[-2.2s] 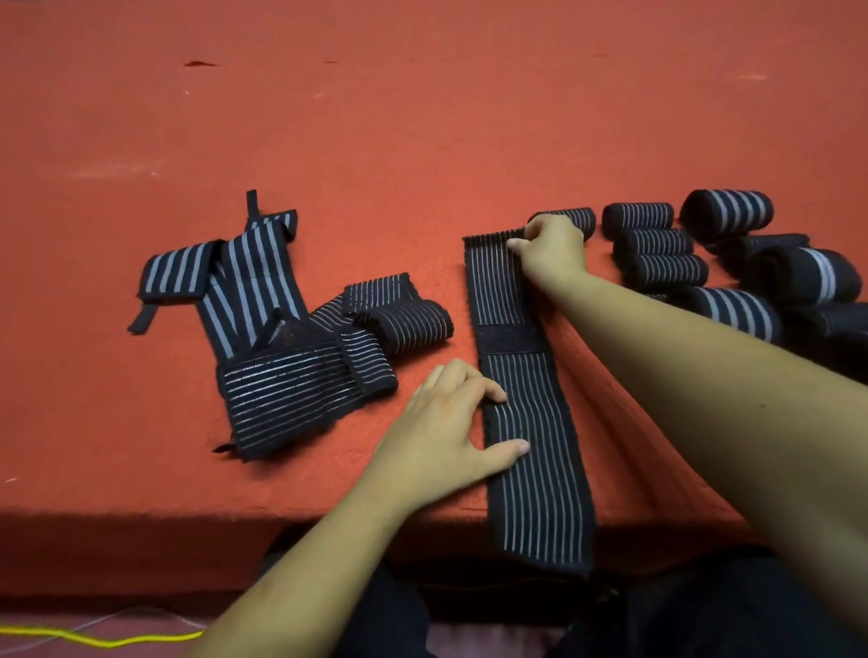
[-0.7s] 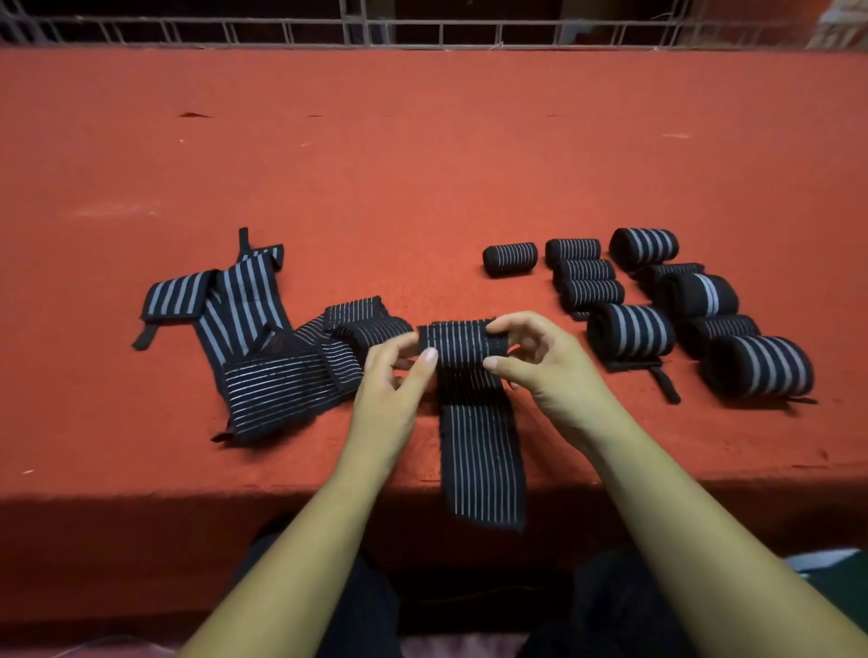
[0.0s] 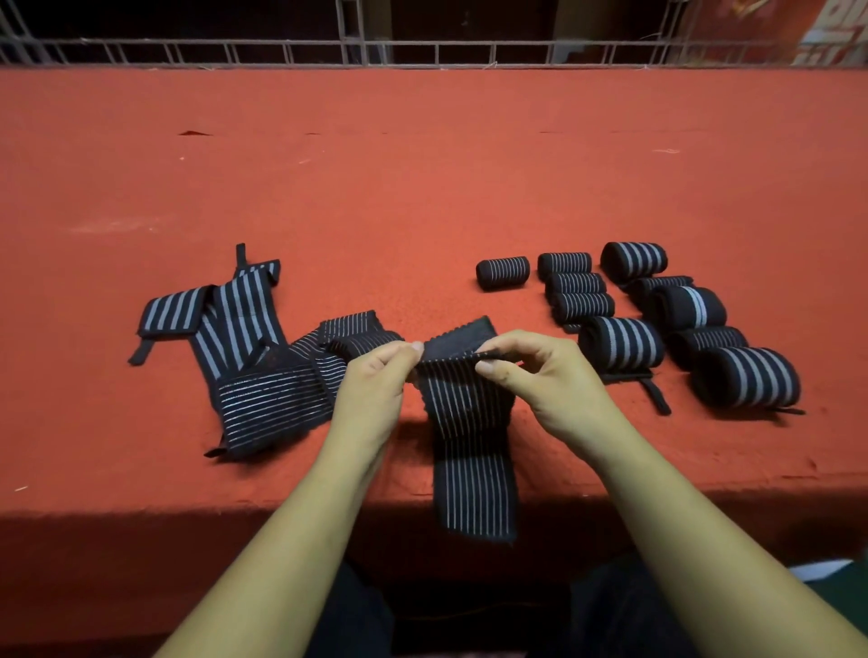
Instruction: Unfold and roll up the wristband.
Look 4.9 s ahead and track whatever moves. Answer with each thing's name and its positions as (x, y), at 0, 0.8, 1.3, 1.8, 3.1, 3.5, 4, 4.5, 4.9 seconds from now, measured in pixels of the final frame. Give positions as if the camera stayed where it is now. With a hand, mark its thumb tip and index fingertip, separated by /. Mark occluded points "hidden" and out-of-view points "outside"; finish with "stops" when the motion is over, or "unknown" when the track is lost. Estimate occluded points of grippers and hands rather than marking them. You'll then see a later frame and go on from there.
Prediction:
black thin-striped wristband: (471, 421) (470, 415) (471, 413) (470, 412) (473, 414) (474, 408) (472, 404) stops
left hand: (418, 344)/(434, 370) (419, 334)/(444, 339) (442, 334)/(450, 337) (437, 335)/(448, 335) (461, 356)/(468, 336) (454, 341)/(463, 330) (451, 351)/(462, 330) (458, 357)/(466, 325) (455, 345)/(461, 326)
right hand: (479, 366)/(478, 359) (489, 337)/(484, 356) (481, 340)/(494, 360) (482, 345)/(479, 333) (493, 336)/(482, 333) (491, 344)/(486, 325) (495, 340)/(486, 323) (501, 337)/(486, 322) (488, 345)/(480, 321)

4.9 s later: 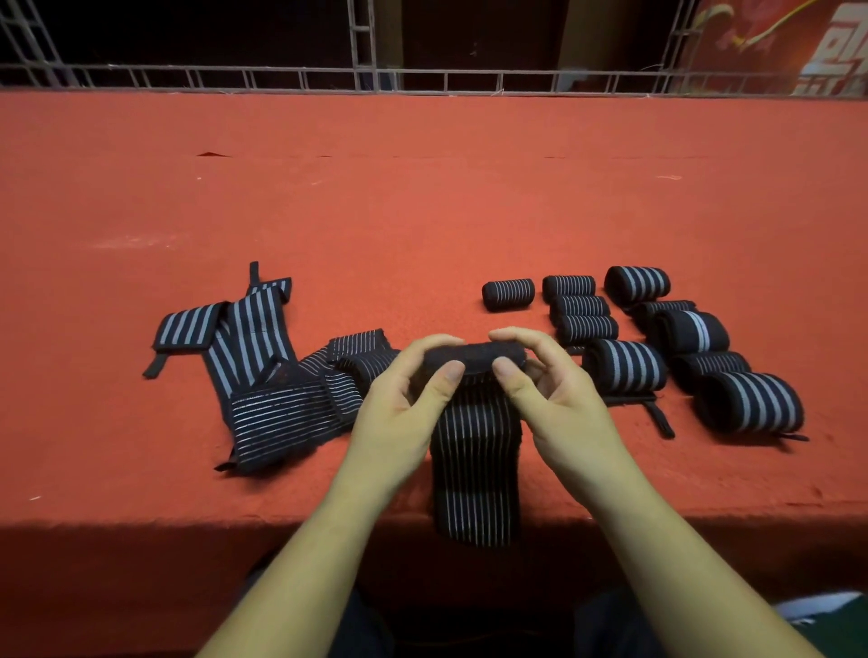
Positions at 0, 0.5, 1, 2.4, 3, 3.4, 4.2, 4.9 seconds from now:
black thin-striped wristband: (476, 421) (476, 412) (479, 402) (534, 399) (628, 415) (655, 423) stops
black thin-striped wristband: (362, 355) (362, 355) (362, 355) (362, 355) (362, 355) (362, 355) (355, 369) (394, 338)
black thin-striped wristband: (289, 417) (289, 417) (289, 417) (289, 417) (289, 417) (289, 417) (293, 431) (311, 401)
left hand: (462, 366)/(468, 347) (473, 389)/(470, 352) (468, 383)/(471, 351) (536, 404)/(531, 380) (639, 432)/(633, 395) (494, 378)/(500, 361) (304, 404)/(315, 395) (318, 423)/(305, 379)
right hand: (494, 366)/(486, 342) (495, 366)/(482, 347) (495, 358)/(482, 353) (552, 390)/(551, 370) (671, 423)/(674, 403) (593, 391)/(587, 370) (340, 416)/(341, 344) (425, 319)/(421, 325)

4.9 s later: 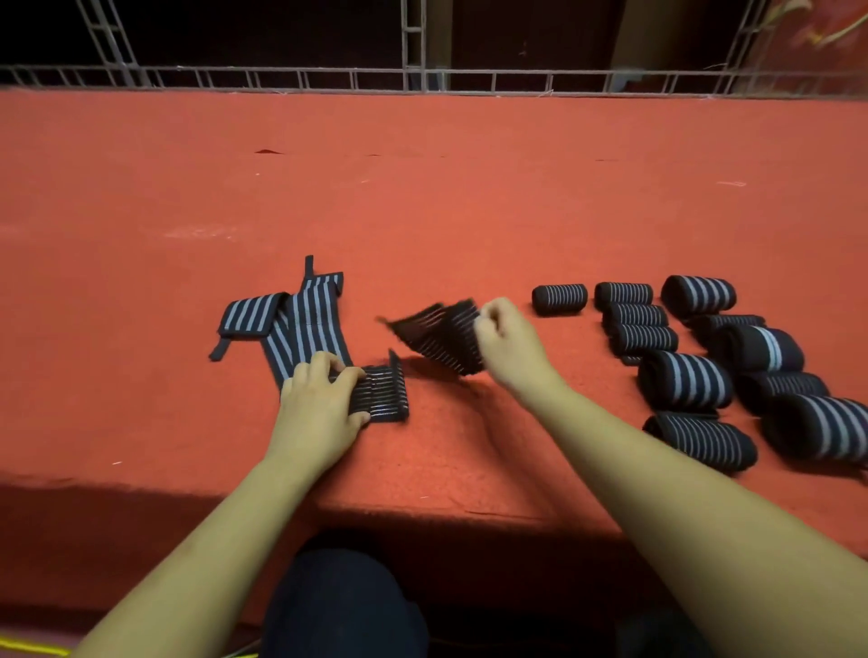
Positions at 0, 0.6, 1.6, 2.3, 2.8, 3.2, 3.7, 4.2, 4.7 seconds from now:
black thin-striped wristband: (445, 336) (520, 387) (494, 387) (474, 368) (522, 410) (543, 437) (488, 383) (499, 431) (477, 409)
black thin-striped wristband: (373, 393) (364, 416) stops
left hand: (369, 415)/(359, 372) (480, 376)/(478, 377) (431, 376)/(439, 366) (406, 367)/(416, 372) (439, 369)/(447, 347) (520, 394)/(515, 391) (443, 352)/(436, 364) (501, 393)/(487, 350) (457, 339)/(471, 339)
right hand: (480, 320)/(477, 325) (520, 301)/(528, 303) (557, 349)/(550, 340) (527, 358)/(511, 322) (556, 369)/(549, 339) (533, 366)/(514, 331) (548, 421)/(547, 410) (549, 340)/(538, 331) (511, 349)/(529, 358)

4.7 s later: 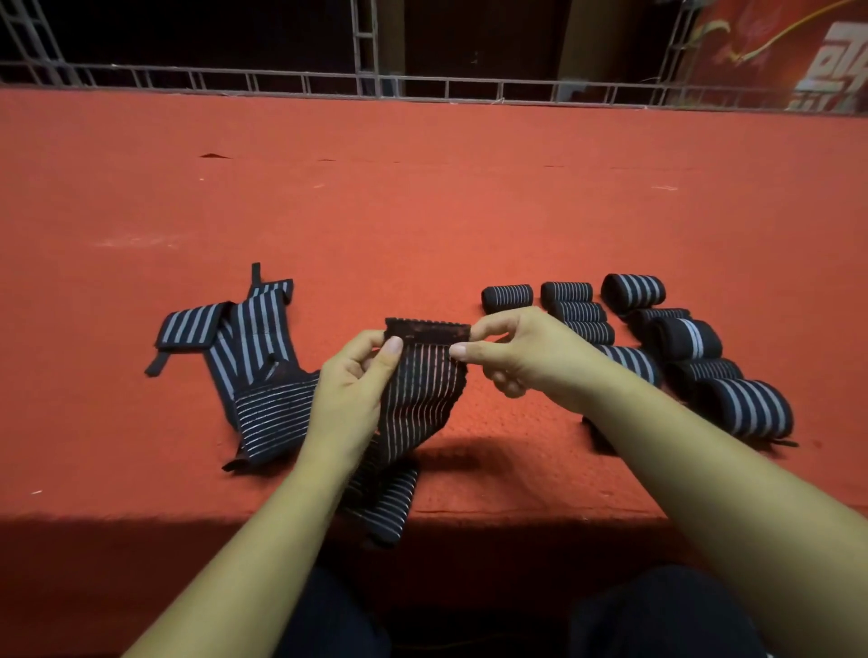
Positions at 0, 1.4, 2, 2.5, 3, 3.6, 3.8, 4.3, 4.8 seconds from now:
black thin-striped wristband: hidden (416, 371) (425, 387) (442, 399) (431, 456) stops
black thin-striped wristband: (275, 417) (275, 417) (275, 417) (275, 417) (327, 388) (352, 350) (370, 361) (382, 384) (395, 348)
left hand: (399, 341)/(413, 340) (438, 416)/(437, 391) (442, 420)/(452, 412) (450, 447)/(438, 444) (335, 403)/(313, 375) (363, 367)/(348, 340) (350, 377)/(336, 380) (357, 382)/(339, 381) (340, 368)/(318, 377)
right hand: (451, 348)/(469, 356) (462, 299)/(465, 301) (455, 373)/(455, 363) (455, 393)/(455, 370) (359, 399)/(386, 381) (417, 297)/(403, 296) (443, 282)/(450, 294) (405, 375)/(411, 378) (447, 322)/(452, 328)

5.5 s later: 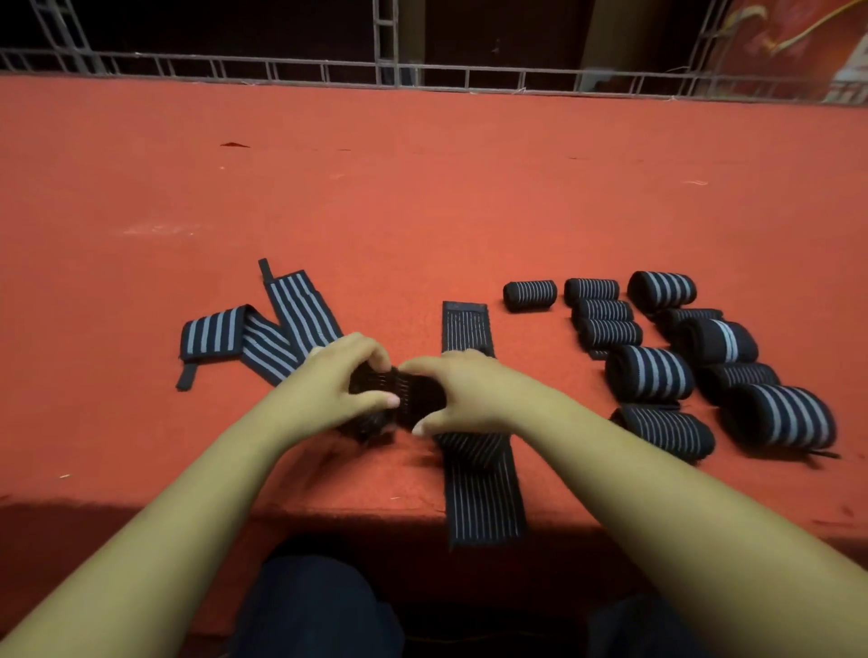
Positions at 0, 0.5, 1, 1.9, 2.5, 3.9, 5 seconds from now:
black thin-striped wristband: (414, 397) (408, 388) (408, 387) (502, 384) (522, 362) (466, 438) (498, 406)
black wristband with wide grey stripes: (241, 336) (241, 336) (241, 336) (250, 355) (284, 363) stops
left hand: (392, 398)/(386, 377) (372, 402)/(359, 407) (365, 399)/(362, 394) (364, 378)/(359, 358) (360, 376)/(370, 363) (392, 417)/(398, 401) (442, 350)/(445, 345)
right hand: (414, 428)/(398, 365) (426, 369)/(427, 373) (449, 363)/(454, 376) (510, 348)/(517, 370) (563, 335)/(570, 359) (439, 411)/(464, 407) (485, 333)/(488, 345)

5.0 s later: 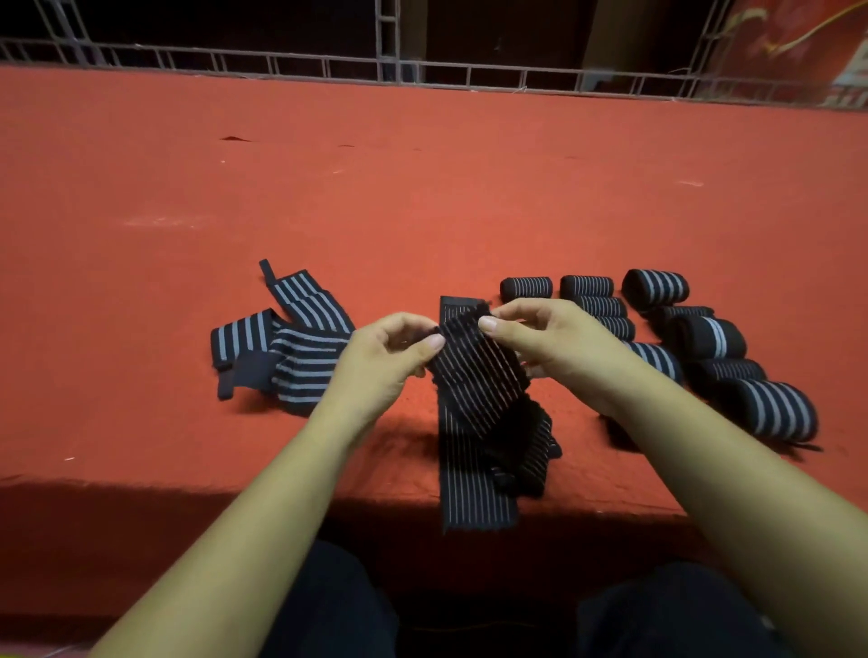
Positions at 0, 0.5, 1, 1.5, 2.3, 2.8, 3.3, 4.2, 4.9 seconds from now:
black thin-striped wristband: (491, 393) (502, 365) (491, 389) (497, 371) (478, 394) (487, 413) (485, 408) (475, 399) (478, 404)
left hand: (439, 341)/(441, 336) (505, 391)/(513, 377) (485, 419)/(485, 370) (471, 460)/(457, 463) (489, 421)/(481, 378) (485, 429)/(479, 399) (486, 426)/(483, 398) (466, 291)/(465, 295) (467, 293)/(471, 295)
right hand: (480, 324)/(483, 337) (510, 276)/(514, 276) (564, 234)/(562, 238) (532, 236)/(530, 241) (501, 280)/(498, 272) (484, 293)/(488, 296) (474, 280)/(482, 277) (487, 293)/(494, 301) (484, 298)/(479, 294)

